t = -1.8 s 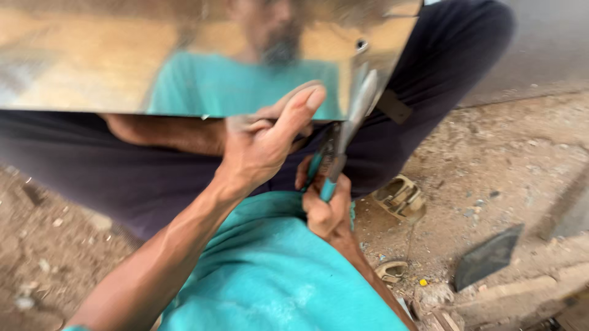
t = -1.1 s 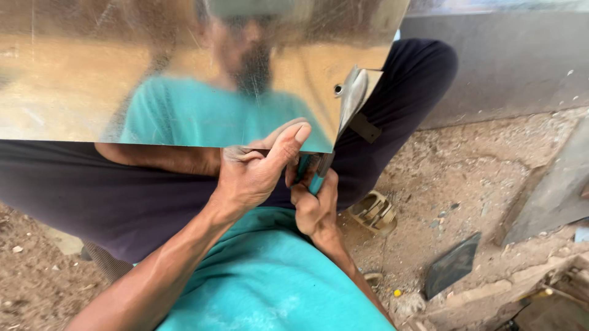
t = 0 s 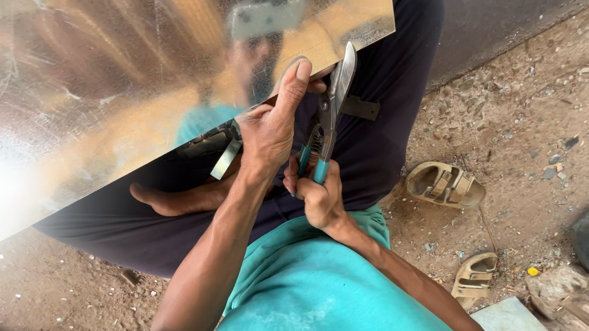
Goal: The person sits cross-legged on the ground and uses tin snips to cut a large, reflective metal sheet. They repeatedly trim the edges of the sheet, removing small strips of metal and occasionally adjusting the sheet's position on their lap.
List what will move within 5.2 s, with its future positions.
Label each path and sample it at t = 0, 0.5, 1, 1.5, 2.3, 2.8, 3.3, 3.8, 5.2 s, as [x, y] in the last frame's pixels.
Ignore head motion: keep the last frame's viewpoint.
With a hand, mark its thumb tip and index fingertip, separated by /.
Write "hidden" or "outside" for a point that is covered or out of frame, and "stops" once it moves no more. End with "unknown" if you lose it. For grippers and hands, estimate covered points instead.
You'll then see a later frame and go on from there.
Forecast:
notched reflective metal sheet: [156, 74] [154, 129] [143, 133] [141, 134] [182, 107] [118, 120] [77, 99] [84, 88] [70, 85]
teal-handled tin snips: [328, 120] [376, 172] [283, 137] [258, 144] [355, 171] [378, 160] [283, 118] [296, 119] [322, 101]
left hand: [305, 73]/[308, 59] [191, 167]/[200, 174] [177, 182]/[151, 153] [180, 179]/[161, 155] [257, 127]/[250, 118] [229, 166]/[225, 139] [216, 75]/[231, 56] [199, 77]/[204, 62] [205, 74]/[223, 62]
right hand: [303, 183]/[289, 171] [396, 205]/[388, 199] [329, 171]/[303, 149] [299, 172]/[295, 164] [386, 205]/[384, 207] [393, 198]/[383, 198] [283, 186]/[270, 169] [312, 183]/[296, 167] [338, 162]/[331, 153]

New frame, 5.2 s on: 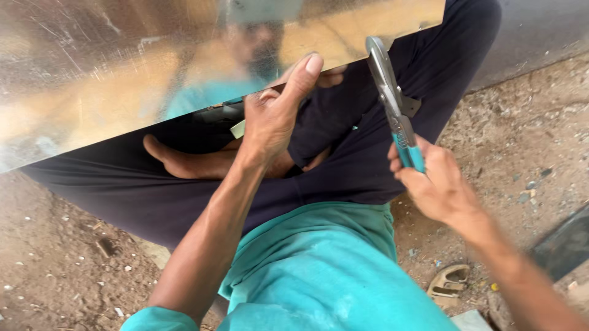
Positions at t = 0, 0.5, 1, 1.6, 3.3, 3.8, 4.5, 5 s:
notched reflective metal sheet: [175, 55] [181, 53] [168, 62] [168, 53] [101, 106] [133, 100] [124, 94] [76, 144]
teal-handled tin snips: [396, 109] [395, 101] [349, 113] [376, 171] [287, 116] [265, 146] [253, 165] [42, 236]
left hand: [314, 67]/[318, 56] [316, 64]/[327, 55] [328, 63]/[328, 46] [68, 149]/[97, 129] [257, 63]/[262, 51] [261, 106]/[245, 83] [121, 133]/[142, 125] [99, 164]/[113, 151]
right hand: [403, 169]/[393, 160] [421, 158]/[411, 153] [320, 184]/[310, 162] [383, 210]/[373, 201] [345, 154]/[349, 148] [344, 170]/[337, 168] [343, 182]/[331, 180] [273, 160]/[257, 154]

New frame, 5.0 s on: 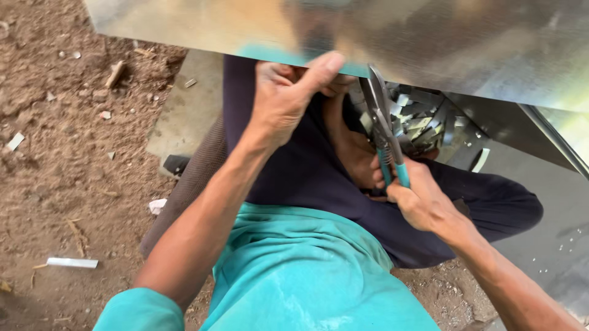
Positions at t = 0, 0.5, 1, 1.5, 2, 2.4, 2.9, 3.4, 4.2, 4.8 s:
notched reflective metal sheet: [350, 35] [362, 32] [383, 30] [354, 26] [341, 24] [335, 7] [420, 12] outside outside outside
teal-handled tin snips: [385, 129] [445, 124] [516, 177] [574, 192] [509, 274] stops
small dark metal marking gauge: [462, 208] [462, 208] [462, 208] [462, 208] [462, 208] [477, 220] [501, 160] [456, 179] [489, 136] [450, 165]
left hand: [331, 63]/[337, 62] [352, 61]/[357, 57] [465, 125]/[467, 109] [458, 93]/[451, 89] [459, 153]/[441, 139] [256, 41]/[249, 42] [438, 139]/[415, 144] [464, 143]/[435, 143] [457, 131]/[435, 143] [456, 125]/[431, 137]
right hand: [389, 189]/[373, 168] [419, 184]/[411, 178] [392, 207]/[386, 197] [462, 214]/[465, 215] [409, 258]/[415, 252] [485, 214]/[487, 207] [523, 171]/[542, 168] [506, 196]/[493, 185] [563, 147]/[576, 147] [478, 189]/[481, 174]

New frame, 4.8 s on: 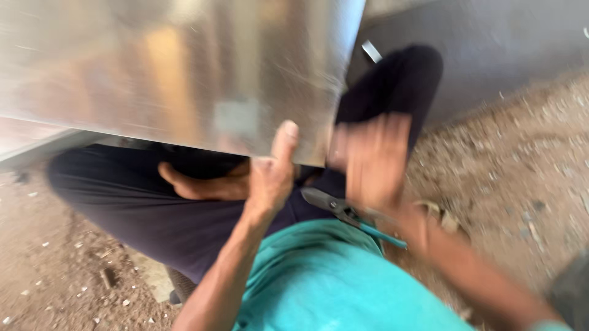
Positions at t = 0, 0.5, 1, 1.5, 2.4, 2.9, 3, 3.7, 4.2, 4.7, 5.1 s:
notched reflective metal sheet: [184, 69] [249, 72] [277, 65] [276, 70] [205, 89] [206, 96] [209, 96] [234, 83] [240, 68] [150, 76] [116, 106]
teal-handled tin snips: [348, 213] [360, 216] [415, 162] [401, 149] [241, 204] [240, 188] [241, 188] [265, 156] [273, 159] [253, 182] [174, 190]
small dark metal marking gauge: [363, 116] [369, 139] stops
left hand: [293, 129]/[302, 139] [312, 129]/[311, 123] [377, 109]/[376, 108] [376, 112]/[369, 107] [190, 186]/[196, 180] [186, 184]/[194, 179] [190, 184]/[199, 180] [251, 165]/[250, 170] [215, 174]/[199, 160] [169, 176]/[184, 175] [99, 218]/[100, 196]
right hand: [352, 142]/[341, 133] [396, 255]/[398, 241] [396, 231]/[370, 208] [384, 210]/[373, 207] [320, 220]/[303, 206] [314, 203]/[303, 199] [313, 203]/[306, 200] [327, 183]/[323, 180] [335, 192]/[334, 190] [327, 178]/[310, 173] [272, 177]/[256, 170]

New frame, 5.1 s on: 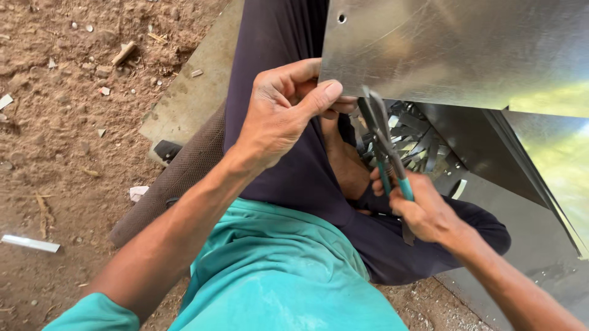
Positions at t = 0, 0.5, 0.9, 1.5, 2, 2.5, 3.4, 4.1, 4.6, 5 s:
notched reflective metal sheet: [460, 51] [462, 68] [497, 101] [536, 195] [523, 195] [478, 154] [470, 147] outside outside [583, 153]
teal-handled tin snips: [385, 145] [393, 138] [430, 228] [456, 263] [480, 263] [428, 233] [415, 208] [407, 273] stops
left hand: [336, 87]/[347, 67] [342, 67]/[340, 63] [455, 161]/[449, 145] [505, 244]/[502, 236] [499, 242]/[498, 232] [442, 193]/[440, 183] [424, 166]/[422, 145] [398, 138]/[396, 92] outside [388, 190]/[378, 126]
right hand: [396, 205]/[376, 177] [403, 184]/[394, 180] [404, 278]/[386, 253] [402, 283]/[409, 252] [417, 273]/[419, 255] [400, 271]/[392, 261] [399, 241]/[391, 232] [396, 235]/[400, 213] [426, 244]/[419, 235] unknown

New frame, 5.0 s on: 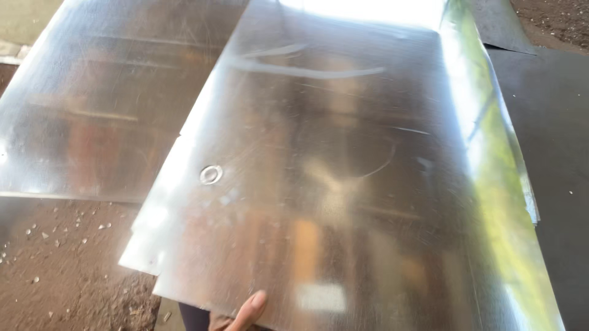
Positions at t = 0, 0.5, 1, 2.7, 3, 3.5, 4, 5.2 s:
notched reflective metal sheet: [350, 170] [305, 33] hidden hidden hidden hidden hidden hidden
small dark metal marking gauge: [376, 306] [376, 306] [376, 306] [376, 306] [376, 306] [389, 294] [471, 308] [466, 278]
reflective metal sheet with ring stamp: [110, 110] [110, 110] [110, 110] [343, 150] [324, 181] [359, 196] [352, 197] [353, 207]
left hand: [260, 284]/[243, 248] [270, 82]/[287, 109] [320, 130]/[316, 136] [352, 154]/[340, 125] [301, 166]/[288, 139] [440, 247]/[485, 230] [417, 239]/[466, 240] [427, 249]/[468, 240]

